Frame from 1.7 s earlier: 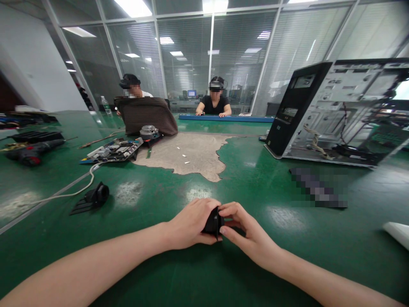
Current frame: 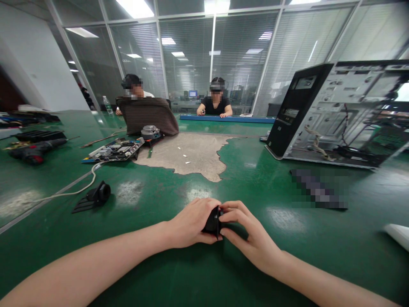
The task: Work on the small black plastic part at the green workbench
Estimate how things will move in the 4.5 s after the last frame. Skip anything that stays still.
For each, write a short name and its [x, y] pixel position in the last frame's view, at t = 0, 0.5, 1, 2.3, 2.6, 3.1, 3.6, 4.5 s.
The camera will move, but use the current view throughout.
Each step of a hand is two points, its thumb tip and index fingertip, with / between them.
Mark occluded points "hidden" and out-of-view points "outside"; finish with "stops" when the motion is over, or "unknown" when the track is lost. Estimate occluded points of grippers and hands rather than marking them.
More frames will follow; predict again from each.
right hand: [226, 231]/[221, 224] [230, 235]/[223, 223] [226, 218]/[223, 212] [221, 232]/[224, 219] [221, 234]/[224, 222] [223, 238]/[221, 225] [223, 234]/[219, 222] [224, 228]/[220, 220]

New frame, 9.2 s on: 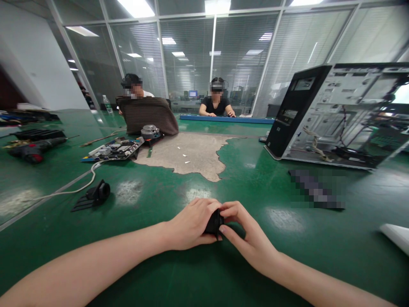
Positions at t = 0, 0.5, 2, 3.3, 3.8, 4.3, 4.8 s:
right hand: [225, 227]/[222, 220] [224, 233]/[220, 223] [225, 227]/[220, 213] [223, 227]/[218, 211] [224, 228]/[221, 217] [224, 229]/[222, 225] [223, 232]/[219, 219]

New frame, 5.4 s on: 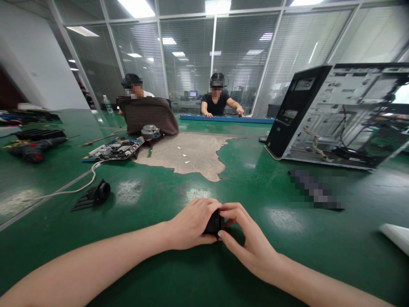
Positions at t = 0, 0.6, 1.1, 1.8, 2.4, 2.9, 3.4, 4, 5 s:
right hand: [224, 232]/[220, 221] [224, 231]/[220, 220] [222, 231]/[219, 216] [224, 230]/[220, 220] [225, 231]/[220, 222] [223, 231]/[219, 217] [223, 228]/[218, 212] stops

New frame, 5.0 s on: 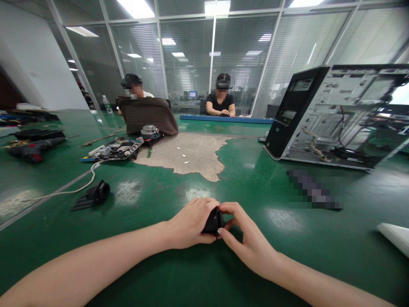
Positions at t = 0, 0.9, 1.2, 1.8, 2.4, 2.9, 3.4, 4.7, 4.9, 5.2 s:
left hand: [215, 236]/[222, 210] [216, 236]/[222, 209] [216, 237]/[221, 208] [217, 240]/[220, 205] [220, 233]/[224, 202] stops
right hand: [223, 230]/[217, 211] [223, 228]/[218, 214] [225, 227]/[220, 209] [216, 218]/[218, 213] [216, 219]/[219, 208] [220, 219]/[219, 213] [220, 224]/[217, 212] [219, 225]/[216, 212] [219, 216]/[217, 210] [219, 222]/[216, 212]

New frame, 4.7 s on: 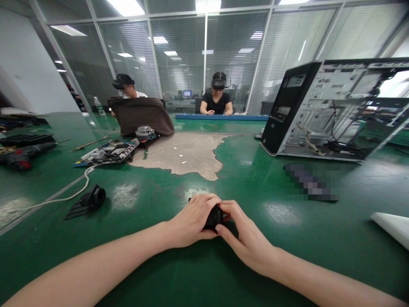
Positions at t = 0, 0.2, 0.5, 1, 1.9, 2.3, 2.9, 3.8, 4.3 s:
right hand: [220, 225]/[216, 213] [220, 216]/[217, 210] [220, 222]/[216, 212] stops

